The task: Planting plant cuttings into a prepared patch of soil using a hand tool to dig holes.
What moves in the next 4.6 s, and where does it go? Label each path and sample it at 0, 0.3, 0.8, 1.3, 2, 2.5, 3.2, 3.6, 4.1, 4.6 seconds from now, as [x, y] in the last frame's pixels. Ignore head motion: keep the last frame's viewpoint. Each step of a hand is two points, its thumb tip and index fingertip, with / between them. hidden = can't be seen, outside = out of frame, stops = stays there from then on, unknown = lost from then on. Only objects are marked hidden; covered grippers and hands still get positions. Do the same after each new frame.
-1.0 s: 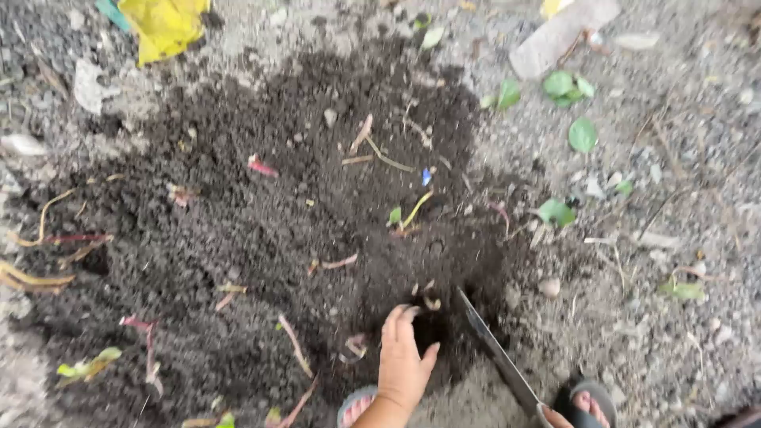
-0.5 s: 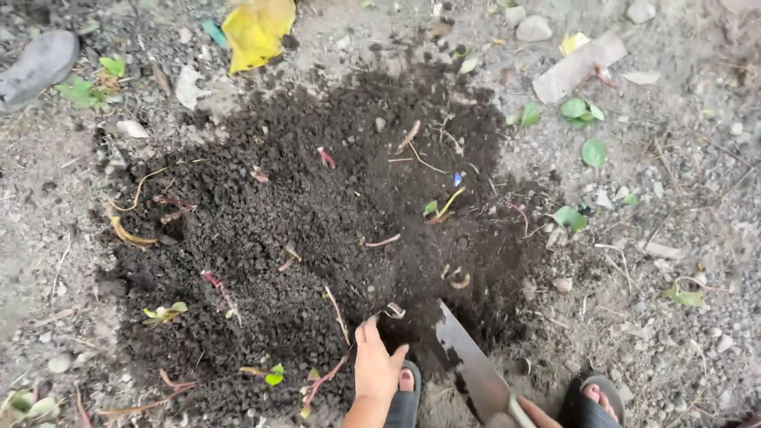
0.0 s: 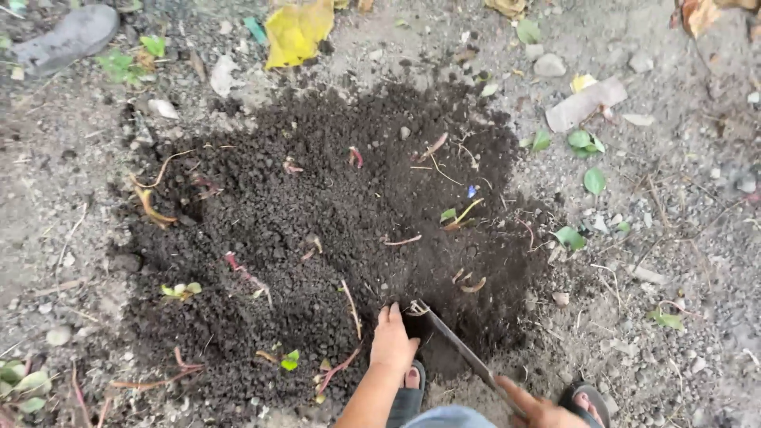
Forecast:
large metal knife: [464, 350] [498, 328] [535, 329] [535, 375] [402, 332] [385, 324] [409, 344] [440, 357] [441, 380] [422, 369]
slender pale stem cutting: [352, 309] [352, 309] [352, 309] [352, 309] [354, 300] [354, 299] [355, 311] [359, 328] stops
left hand: [416, 339]/[393, 304] [412, 321]/[408, 315] [342, 350]/[330, 320] [435, 370]/[402, 346] [361, 322]/[342, 310] [359, 321]/[353, 300] [355, 359]/[353, 333] [349, 358]/[354, 347] [347, 360]/[353, 348] [341, 366]/[350, 353]
right hand: [505, 421]/[497, 374] [584, 417]/[550, 348] [604, 377]/[563, 333] [613, 417]/[558, 373] [430, 390]/[432, 344] [433, 390]/[417, 343] [450, 394]/[436, 350] [480, 408]/[477, 367] [489, 422]/[479, 390] unknown

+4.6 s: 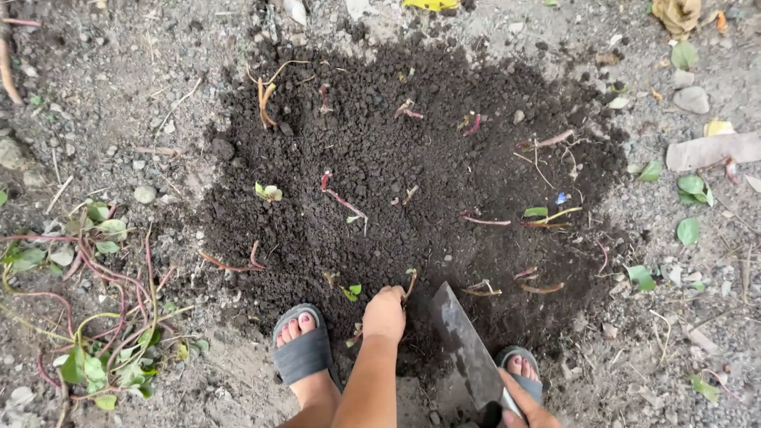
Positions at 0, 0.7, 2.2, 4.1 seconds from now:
large metal knife: [458, 346] [449, 307] [470, 342] [454, 256]
left hand: [391, 315]/[401, 306] [410, 322]/[389, 268] [400, 323]/[406, 280] [116, 238]/[123, 234]

